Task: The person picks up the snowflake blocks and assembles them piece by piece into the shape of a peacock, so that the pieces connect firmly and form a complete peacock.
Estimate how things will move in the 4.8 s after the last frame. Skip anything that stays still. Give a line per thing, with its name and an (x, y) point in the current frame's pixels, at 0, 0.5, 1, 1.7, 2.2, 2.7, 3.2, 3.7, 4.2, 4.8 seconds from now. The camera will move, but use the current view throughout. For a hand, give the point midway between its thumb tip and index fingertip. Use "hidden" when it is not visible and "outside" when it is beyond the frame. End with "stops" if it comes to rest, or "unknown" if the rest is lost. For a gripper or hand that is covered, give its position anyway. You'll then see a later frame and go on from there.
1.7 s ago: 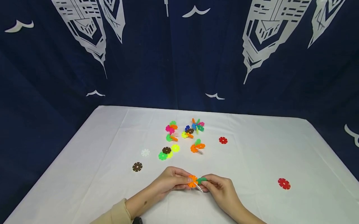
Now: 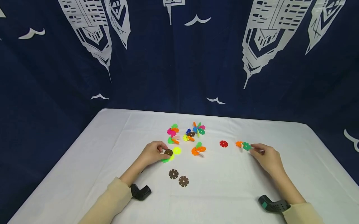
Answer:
red snowflake block: (282, 185) (282, 184) (253, 182) (203, 179) (200, 180) (198, 174) (195, 170) (194, 170) (194, 171) (195, 173)
red snowflake block: (223, 144) (223, 144) (223, 144) (223, 144) (223, 144) (223, 144) (222, 144) (216, 168) (203, 174) (201, 174)
brown snowflake block: (168, 152) (168, 152) (163, 151) (192, 180) (192, 180) (190, 174) (188, 172) stops
left hand: (172, 153) (172, 153) (169, 152) (196, 178) (196, 179) (195, 174) (195, 171) (195, 172) (196, 175) (197, 176)
right hand: (257, 150) (284, 183) unknown

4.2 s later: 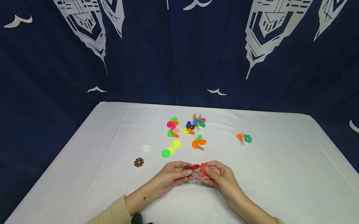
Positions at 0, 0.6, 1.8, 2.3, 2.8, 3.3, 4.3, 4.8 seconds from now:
red snowflake block: (195, 167) (196, 168) (194, 180) (183, 163) (173, 151) (189, 166) (192, 170) (192, 171)
red snowflake block: (204, 169) (202, 169) (203, 175) (188, 157) (176, 144) (191, 157) (190, 160) (190, 162)
brown snowflake block: (184, 175) (184, 175) (184, 175) (184, 175) (190, 171) (200, 167) stops
left hand: (196, 169) (198, 170) (197, 179) (187, 164) (176, 152) (190, 162) (195, 169) (195, 171)
right hand: (207, 167) (204, 167) (203, 179) (201, 165) (190, 173) (204, 170) (204, 170) (201, 172)

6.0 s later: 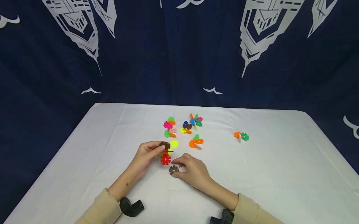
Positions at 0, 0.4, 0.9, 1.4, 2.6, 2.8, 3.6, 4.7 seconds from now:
red snowflake block: (166, 152) (169, 158) (184, 174) hidden hidden hidden (224, 146) (224, 145)
red snowflake block: (165, 160) (168, 166) (183, 182) (188, 183) (190, 182) (192, 177) (221, 152) (222, 152)
brown snowflake block: (170, 152) (173, 159) hidden hidden hidden hidden (217, 144) (217, 143)
brown snowflake block: (165, 146) (169, 151) (185, 167) (188, 169) (190, 169) (192, 166) hidden (229, 144)
brown snowflake block: (174, 170) (184, 172) (196, 169) (196, 169) (197, 169) (199, 164) (232, 143) (232, 142)
light green snowflake block: (163, 154) (163, 154) (163, 154) (163, 154) (163, 154) (163, 154) (162, 154) (195, 179)
left hand: (170, 146) (173, 152) (189, 167) (192, 171) (194, 171) (194, 165) (171, 153) (180, 164)
right hand: (177, 170) (188, 169) (201, 166) (202, 166) (202, 167) (208, 160) (236, 143) (199, 174)

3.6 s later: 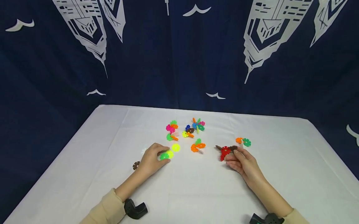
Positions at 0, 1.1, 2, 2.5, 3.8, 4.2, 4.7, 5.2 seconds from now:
brown snowflake block: (136, 166) (136, 166) (157, 166) (190, 178) (190, 177) (190, 177) (190, 178) (190, 174)
light green snowflake block: (164, 156) (196, 182) (198, 179) (199, 178) (199, 177) (200, 176) (198, 179) (198, 176)
left hand: (173, 155) (182, 167) (162, 167) (193, 175) (196, 172) (195, 174) (194, 175) (194, 171)
right hand: (238, 148) (200, 177) stops

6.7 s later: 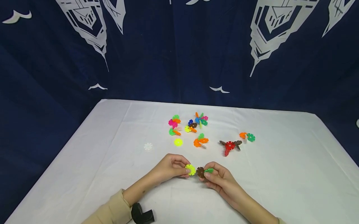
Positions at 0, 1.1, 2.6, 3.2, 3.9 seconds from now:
brown snowflake block: (201, 172) (199, 177) (205, 165) (201, 169) (200, 171)
light green snowflake block: (209, 170) (207, 175) (214, 164) (210, 166) (208, 169)
yellow snowflake block: (191, 170) (193, 172) (201, 172) (199, 176) (199, 177)
white snowflake block: (148, 147) (148, 147) hidden (153, 147) (191, 170)

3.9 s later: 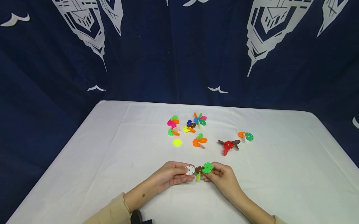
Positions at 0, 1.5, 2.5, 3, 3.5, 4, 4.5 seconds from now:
yellow snowflake block: (199, 177) (199, 180) (198, 165) (198, 168) (197, 168) (197, 168) hidden
yellow snowflake block: (177, 142) (177, 142) (177, 142) (177, 143) (177, 146) (188, 164) (193, 166)
white snowflake block: (190, 170) (191, 174) (199, 176) stops

